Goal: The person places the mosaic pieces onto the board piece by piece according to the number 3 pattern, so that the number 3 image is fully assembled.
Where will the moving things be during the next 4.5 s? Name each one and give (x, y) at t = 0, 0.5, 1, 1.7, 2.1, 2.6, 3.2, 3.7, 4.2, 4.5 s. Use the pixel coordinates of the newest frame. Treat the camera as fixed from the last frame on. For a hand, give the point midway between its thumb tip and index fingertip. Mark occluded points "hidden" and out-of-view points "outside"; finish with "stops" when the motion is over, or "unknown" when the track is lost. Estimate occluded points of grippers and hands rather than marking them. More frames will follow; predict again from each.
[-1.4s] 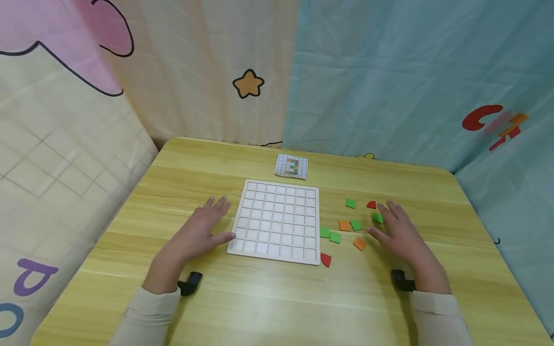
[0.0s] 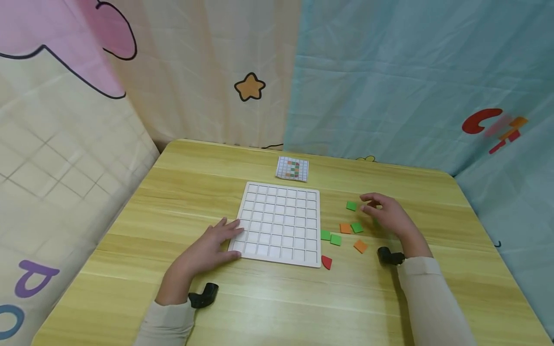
green square tile: (351, 206) (351, 206) (351, 206) (351, 206) (351, 206) (351, 206) (352, 205) (347, 202) (329, 196) (319, 193)
right hand: (360, 203) (353, 202) (352, 203) (350, 205) (350, 206) (350, 207) (350, 206) (344, 202) (325, 196) (315, 192)

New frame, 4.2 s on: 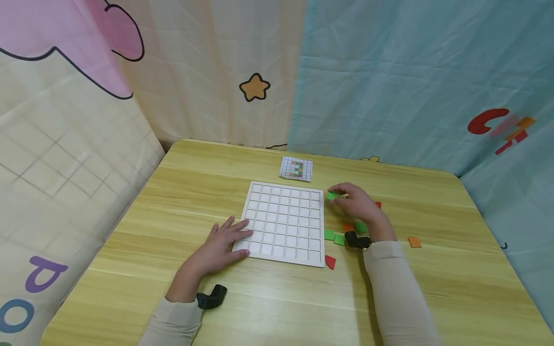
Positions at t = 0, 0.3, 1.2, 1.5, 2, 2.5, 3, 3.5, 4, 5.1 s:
green square tile: (332, 196) (323, 193) (295, 193) (289, 194) (285, 197) stops
right hand: (329, 196) (319, 192) (292, 193) (285, 194) (281, 198) (281, 199) (281, 199) (280, 199) (281, 199) (321, 194)

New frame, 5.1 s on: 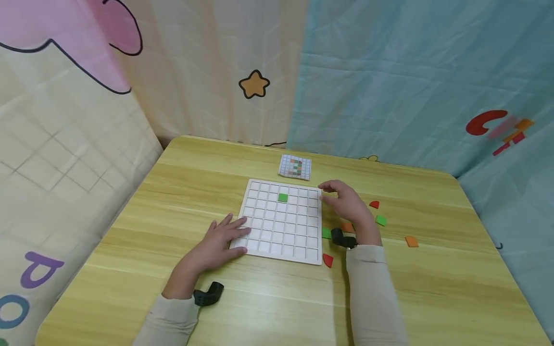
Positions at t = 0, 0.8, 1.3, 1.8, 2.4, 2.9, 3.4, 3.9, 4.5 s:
green square tile: (381, 221) (381, 221) (381, 221) (381, 220) (380, 220) (381, 220) (379, 218) (369, 213) (352, 207)
right hand: (319, 193) (365, 203) (380, 211) (382, 219) (379, 221) (379, 221) (378, 219) (368, 214) (352, 209)

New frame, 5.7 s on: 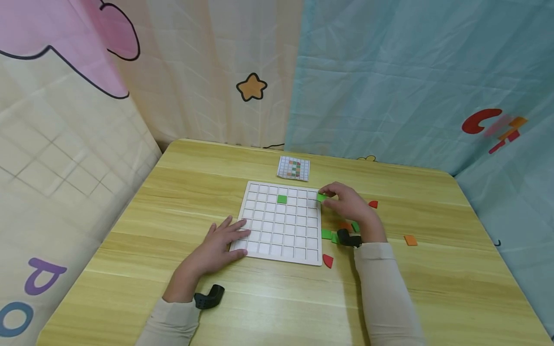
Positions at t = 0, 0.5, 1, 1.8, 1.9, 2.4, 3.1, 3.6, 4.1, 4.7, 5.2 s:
green square tile: (321, 198) (306, 200) (295, 202) (291, 207) stops
right hand: (319, 199) (304, 201) (293, 203) (289, 209) (289, 209) (289, 209) (289, 209) (289, 210) (292, 205) (314, 205) (335, 208)

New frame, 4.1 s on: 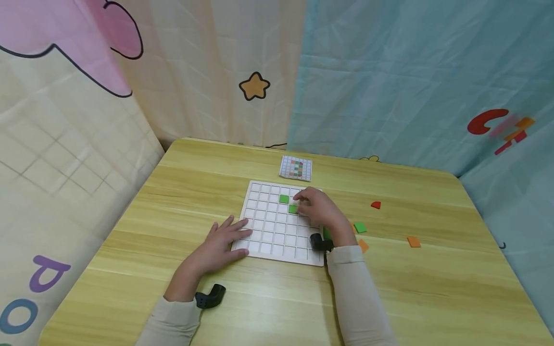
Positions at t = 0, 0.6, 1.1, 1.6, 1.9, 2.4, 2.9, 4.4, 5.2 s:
right hand: (294, 205) (316, 205) (337, 209) (352, 216) (356, 221) (359, 225) stops

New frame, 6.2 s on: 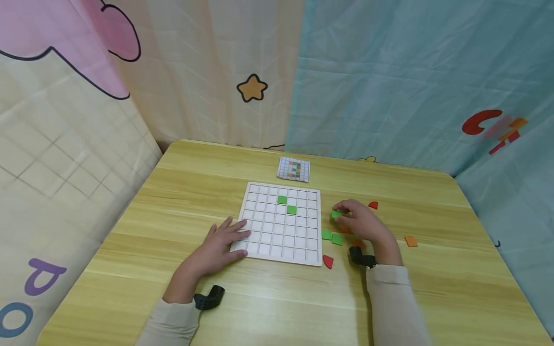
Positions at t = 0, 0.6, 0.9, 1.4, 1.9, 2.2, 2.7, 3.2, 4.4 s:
green square tile: (337, 215) (316, 209) (306, 209) (292, 212) (284, 214) (280, 217) stops
right hand: (333, 216) (312, 211) (302, 211) (289, 215) (280, 217) (277, 219) stops

